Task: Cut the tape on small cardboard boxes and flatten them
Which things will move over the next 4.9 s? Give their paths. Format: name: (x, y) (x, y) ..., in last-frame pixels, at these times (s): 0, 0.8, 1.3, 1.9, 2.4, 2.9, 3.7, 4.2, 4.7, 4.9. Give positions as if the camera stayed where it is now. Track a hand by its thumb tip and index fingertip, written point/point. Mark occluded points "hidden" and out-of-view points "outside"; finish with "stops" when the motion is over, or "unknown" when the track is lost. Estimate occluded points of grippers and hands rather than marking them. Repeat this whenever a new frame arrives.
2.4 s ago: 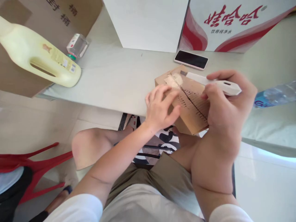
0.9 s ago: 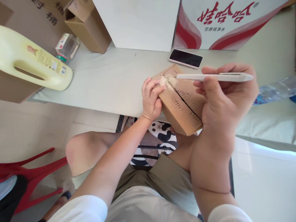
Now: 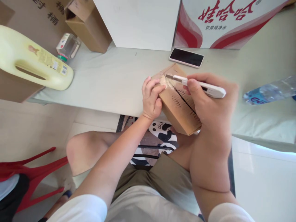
white utility knife: (197, 85) (240, 92) (189, 87) (178, 78) stops
small brown cardboard box: (179, 102) (183, 102) (139, 103) (155, 95) (145, 90) (148, 91) (145, 109) (137, 92) (186, 54) (261, 27)
left hand: (159, 102)/(164, 88) (157, 102)/(162, 89) (113, 113)/(129, 106) (118, 100)/(118, 100) (116, 95)/(123, 95) (121, 99)/(124, 99) unknown
right hand: (191, 81)/(185, 83) (242, 82)/(229, 86) (177, 89)/(176, 88) (182, 82)/(179, 91) (172, 86)/(164, 76) (178, 88)/(174, 93) (187, 88)/(182, 96) (190, 78)/(186, 80) (223, 71)/(211, 75) (233, 71)/(218, 76)

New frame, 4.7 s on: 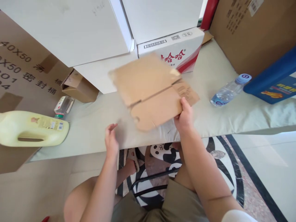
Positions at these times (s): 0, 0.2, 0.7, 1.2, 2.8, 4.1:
small brown cardboard box: (153, 91) (187, 68) (195, 72) (211, 48) (236, 6) hidden
right hand: (181, 96)/(177, 98) (187, 94)/(183, 97) (186, 94)/(181, 102) (185, 94)/(177, 104) (250, 36)/(248, 43) (137, 135)/(133, 134)

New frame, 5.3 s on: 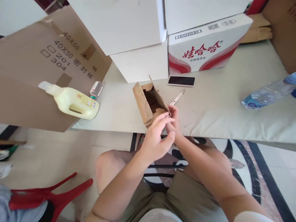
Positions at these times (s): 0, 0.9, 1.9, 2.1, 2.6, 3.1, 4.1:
white utility knife: (177, 98) (177, 98) (177, 98) (177, 98) (177, 99) (174, 96) (166, 107)
small brown cardboard box: (151, 105) (153, 106) (156, 99) (152, 100) (154, 102) (153, 102) (150, 100)
left hand: (173, 134)/(177, 123) (129, 94)/(135, 94) (146, 111)/(151, 117) (138, 109)/(140, 110) (144, 104)/(150, 101) (145, 104)/(149, 101) (151, 109)/(154, 110)

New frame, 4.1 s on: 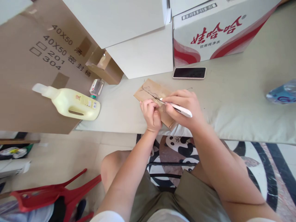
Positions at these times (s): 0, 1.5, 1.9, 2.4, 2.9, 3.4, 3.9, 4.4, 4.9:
white utility knife: (175, 107) (187, 99) (194, 97) (181, 102) (187, 94) stops
small brown cardboard box: (155, 102) (156, 107) (158, 106) (144, 110) (142, 108) (144, 109) (144, 113) (142, 120) (146, 104)
left hand: (156, 110)/(158, 110) (149, 116)/(151, 105) (150, 114)/(149, 101) (128, 119)/(130, 113) (111, 122)/(122, 110) (114, 122)/(127, 115) (125, 117)/(125, 116) unknown
right hand: (167, 104)/(161, 104) (177, 98)/(173, 96) (183, 96)/(182, 89) (177, 112)/(174, 103) (164, 120)/(160, 100) (158, 117)/(159, 95) (168, 107)/(168, 110) (168, 107)/(170, 109) (169, 101)/(169, 102)

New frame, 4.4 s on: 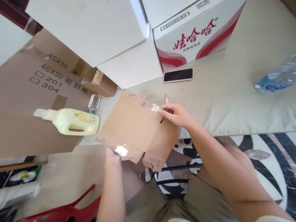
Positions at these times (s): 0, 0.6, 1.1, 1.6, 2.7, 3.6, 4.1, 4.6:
small brown cardboard box: (138, 129) (140, 113) (178, 77) outside hidden hidden hidden hidden
small brown cardboard box: (99, 82) (99, 82) (99, 82) (99, 82) hidden (137, 116) (141, 117) (133, 99)
right hand: (161, 113)/(163, 114) (160, 108)/(162, 107) (190, 100)/(203, 97) outside unknown

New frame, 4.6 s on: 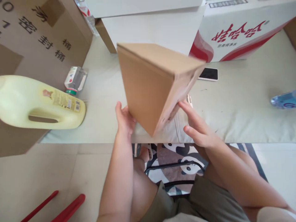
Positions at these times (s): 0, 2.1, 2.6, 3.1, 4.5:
white utility knife: (190, 101) (235, 154) (241, 158) hidden hidden
small brown cardboard box: (157, 86) (165, 113) (165, 114) (163, 113) (168, 102)
left hand: (119, 101)/(137, 105) (140, 101)/(137, 93) (139, 101)/(137, 94) (132, 99)/(131, 94) (128, 97)/(133, 100)
right hand: (183, 129)/(176, 105) (209, 142)/(197, 142) (204, 138)/(196, 143) unknown

